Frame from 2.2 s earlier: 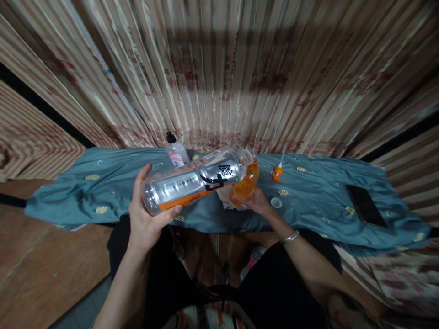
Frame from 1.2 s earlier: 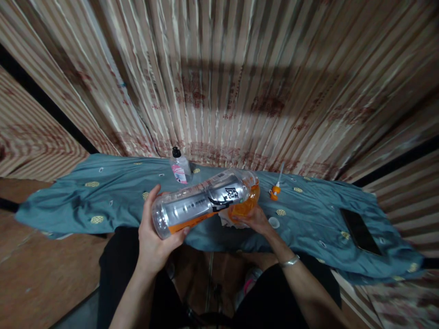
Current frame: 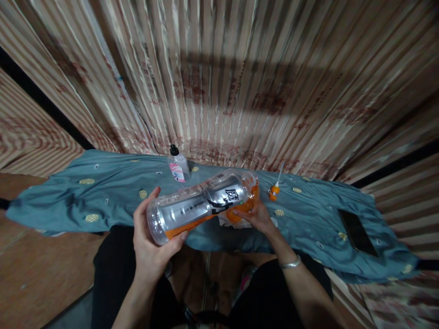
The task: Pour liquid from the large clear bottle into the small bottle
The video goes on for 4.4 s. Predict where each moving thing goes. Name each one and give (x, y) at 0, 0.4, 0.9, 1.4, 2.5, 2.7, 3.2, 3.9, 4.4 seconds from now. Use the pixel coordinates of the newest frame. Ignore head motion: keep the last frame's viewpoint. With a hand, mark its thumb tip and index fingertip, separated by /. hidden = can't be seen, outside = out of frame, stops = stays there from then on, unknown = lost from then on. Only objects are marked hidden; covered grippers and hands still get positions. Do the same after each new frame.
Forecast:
left hand: (190, 228)/(156, 197) (186, 227)/(149, 193) (183, 224)/(150, 194) (186, 224)/(151, 194) (191, 222)/(146, 191) (192, 223)/(146, 192) (192, 223)/(146, 192) (192, 221)/(150, 190) (190, 221)/(151, 190)
right hand: (232, 209)/(239, 190) (231, 210)/(238, 188) (230, 209)/(239, 190) (229, 205)/(238, 186) (225, 208)/(234, 186) (226, 207)/(233, 187) (225, 207)/(234, 185) (226, 206)/(236, 182) (227, 207)/(238, 183)

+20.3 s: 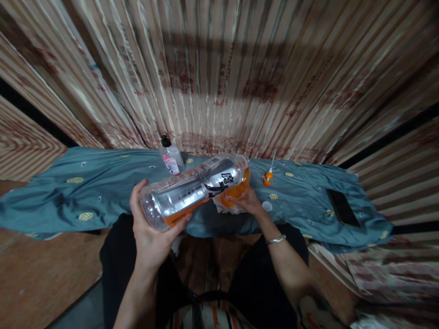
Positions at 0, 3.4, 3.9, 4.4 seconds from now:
left hand: (192, 210)/(146, 181) (191, 211)/(148, 182) (190, 212)/(152, 188) (191, 212)/(155, 190)

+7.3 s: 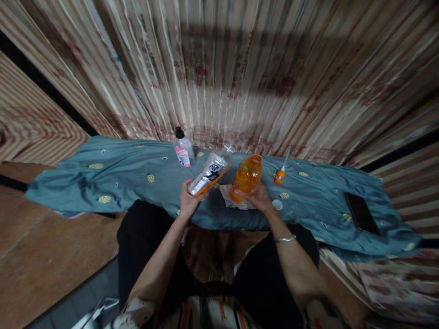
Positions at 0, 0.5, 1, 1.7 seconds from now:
large clear bottle with silver label: (209, 174) (201, 173) (189, 183) (188, 176)
left hand: (209, 192)/(193, 181) (202, 196)/(188, 186) (200, 205)/(177, 188) unknown
right hand: (233, 192)/(240, 175) (233, 189)/(239, 177) (231, 189)/(242, 175) (230, 195)/(247, 168)

